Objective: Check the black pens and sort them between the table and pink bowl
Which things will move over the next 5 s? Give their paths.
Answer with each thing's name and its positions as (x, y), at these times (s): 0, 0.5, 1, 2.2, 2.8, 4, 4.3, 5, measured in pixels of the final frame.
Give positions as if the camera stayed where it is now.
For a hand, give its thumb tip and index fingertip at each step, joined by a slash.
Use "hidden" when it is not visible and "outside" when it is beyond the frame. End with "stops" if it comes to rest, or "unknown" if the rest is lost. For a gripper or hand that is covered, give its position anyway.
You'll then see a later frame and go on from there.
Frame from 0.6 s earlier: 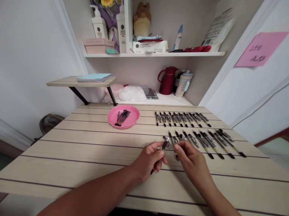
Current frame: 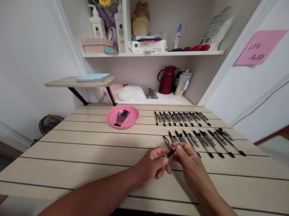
black gel pen: (164, 160) (164, 160) (160, 157) (156, 155) (156, 155) (162, 146) stops
left hand: (170, 159)/(173, 156) (169, 158)/(172, 155) (165, 151)/(167, 150) (161, 148)/(163, 145) (161, 148)/(163, 145) (165, 139)/(162, 137) stops
right hand: (176, 148)/(172, 148) (174, 146)/(171, 145) (169, 140)/(166, 140) (176, 146)/(174, 145) (174, 151)/(174, 152) (183, 167)/(181, 169) (184, 166)/(180, 168) (174, 150)/(174, 154)

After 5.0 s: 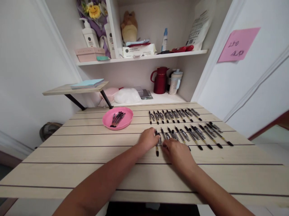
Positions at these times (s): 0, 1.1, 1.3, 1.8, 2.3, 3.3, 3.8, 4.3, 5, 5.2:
black gel pen: hidden hidden hidden hidden hidden hidden hidden (126, 113) (173, 136) (173, 137)
left hand: (158, 137)/(156, 133) (156, 137)/(157, 134) (156, 137)/(157, 133) (157, 136)/(156, 132) (158, 137)/(156, 132) (152, 137)/(152, 138) (128, 120)/(129, 119) (123, 120)/(123, 122) (146, 137)/(147, 138) (146, 137)/(148, 138)
right hand: (165, 146)/(166, 149) (163, 145)/(165, 148) (163, 145)/(165, 148) (182, 150)/(180, 151) (174, 152)/(173, 154) (171, 166)/(174, 169) unknown

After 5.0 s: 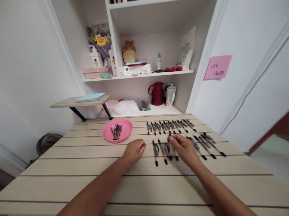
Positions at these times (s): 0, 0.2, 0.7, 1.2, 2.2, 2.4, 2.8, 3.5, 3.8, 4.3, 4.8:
black gel pen: (169, 147) (169, 149) (169, 149) (160, 145) (145, 140) stops
left hand: (144, 148)/(145, 149) (144, 148)/(146, 149) (143, 149)/(145, 150) (152, 153)/(157, 141) (141, 144)/(142, 145) (141, 145)/(142, 146) stops
right hand: (172, 139)/(170, 143) (184, 139)/(185, 142) (175, 150)/(179, 155) (168, 154)/(172, 160) (180, 154)/(183, 157) (180, 151)/(184, 155) (173, 155)/(181, 162) (172, 153)/(176, 158) (167, 150)/(172, 155) (169, 147)/(175, 152) (170, 156)/(169, 159)

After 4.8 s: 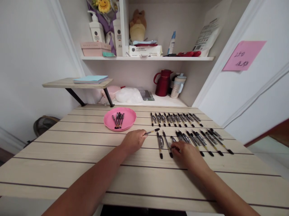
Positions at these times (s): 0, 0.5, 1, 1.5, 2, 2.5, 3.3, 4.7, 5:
black gel pen: (151, 131) (151, 132) (150, 132) (151, 132) (152, 132) (151, 142) (157, 139) (155, 149) (148, 138)
clear pen cap with black clip: hidden hidden hidden hidden hidden (151, 150) (159, 151) (159, 132) (150, 151)
left hand: (147, 136)/(145, 138) (147, 137)/(145, 139) (147, 136)/(145, 139) (147, 137)/(145, 139) (150, 138)/(148, 143) (154, 137)/(157, 140) (162, 137)/(164, 139) (160, 141)/(160, 144) (151, 134)/(150, 135)
right hand: (175, 149)/(173, 151) (184, 153)/(180, 153) (183, 152)/(179, 152) (182, 151)/(181, 150) (171, 154)/(171, 152) (175, 156)/(175, 156) (169, 159)/(168, 159) (166, 128)/(159, 129) (153, 144)/(151, 141)

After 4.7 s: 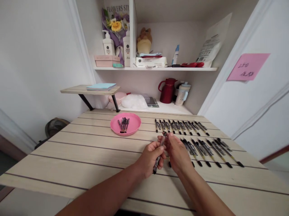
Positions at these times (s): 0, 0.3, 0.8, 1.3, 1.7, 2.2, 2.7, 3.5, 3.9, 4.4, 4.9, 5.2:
black gel pen: (159, 155) (152, 143) (150, 144) (150, 143) (148, 140) (145, 137) (147, 136) (152, 154) (152, 150) (155, 144) (157, 141) (155, 141)
clear pen cap with black clip: (164, 138) (155, 156) (155, 158) (153, 153) (154, 156) (160, 157) (164, 151) (170, 139) (166, 135) (167, 129) (170, 128) (169, 127)
left hand: (164, 147)/(164, 149) (156, 139)/(154, 140) (150, 134)/(152, 137) (150, 135)/(152, 136) (149, 135)/(149, 135) (148, 134)/(146, 135) (151, 136)/(149, 136) (160, 151)/(161, 151) (157, 140)/(158, 143) (161, 136)/(158, 138) (162, 133)/(162, 136) (162, 133)/(160, 134)
right hand: (170, 134)/(164, 135) (158, 149)/(155, 147) (154, 150)/(152, 161) (150, 153)/(153, 166) (150, 157)/(153, 167) (155, 158)/(156, 160) (156, 149)/(158, 155) (164, 137)/(167, 144) (159, 133)/(160, 138) (160, 128)/(163, 132) (163, 128)/(164, 130) (164, 126)/(163, 130)

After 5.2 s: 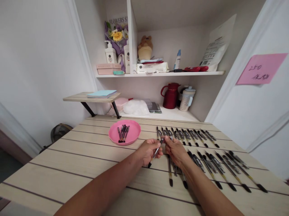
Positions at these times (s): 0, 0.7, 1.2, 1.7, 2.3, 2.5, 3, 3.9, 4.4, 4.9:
black gel pen: (155, 154) (152, 140) (150, 134) stops
clear pen cap with black clip: (171, 138) (179, 138) (181, 138) (181, 138) (177, 140) (173, 141) (164, 127) (156, 130) (151, 131) (151, 131)
right hand: (165, 137)/(164, 140) (173, 136)/(173, 135) (174, 135)/(172, 135) (174, 135)/(173, 135) (169, 138)/(171, 139) (166, 138)/(167, 141) (162, 129)/(164, 129) (154, 133)/(154, 133) (149, 143)/(152, 145) (154, 136)/(156, 138)

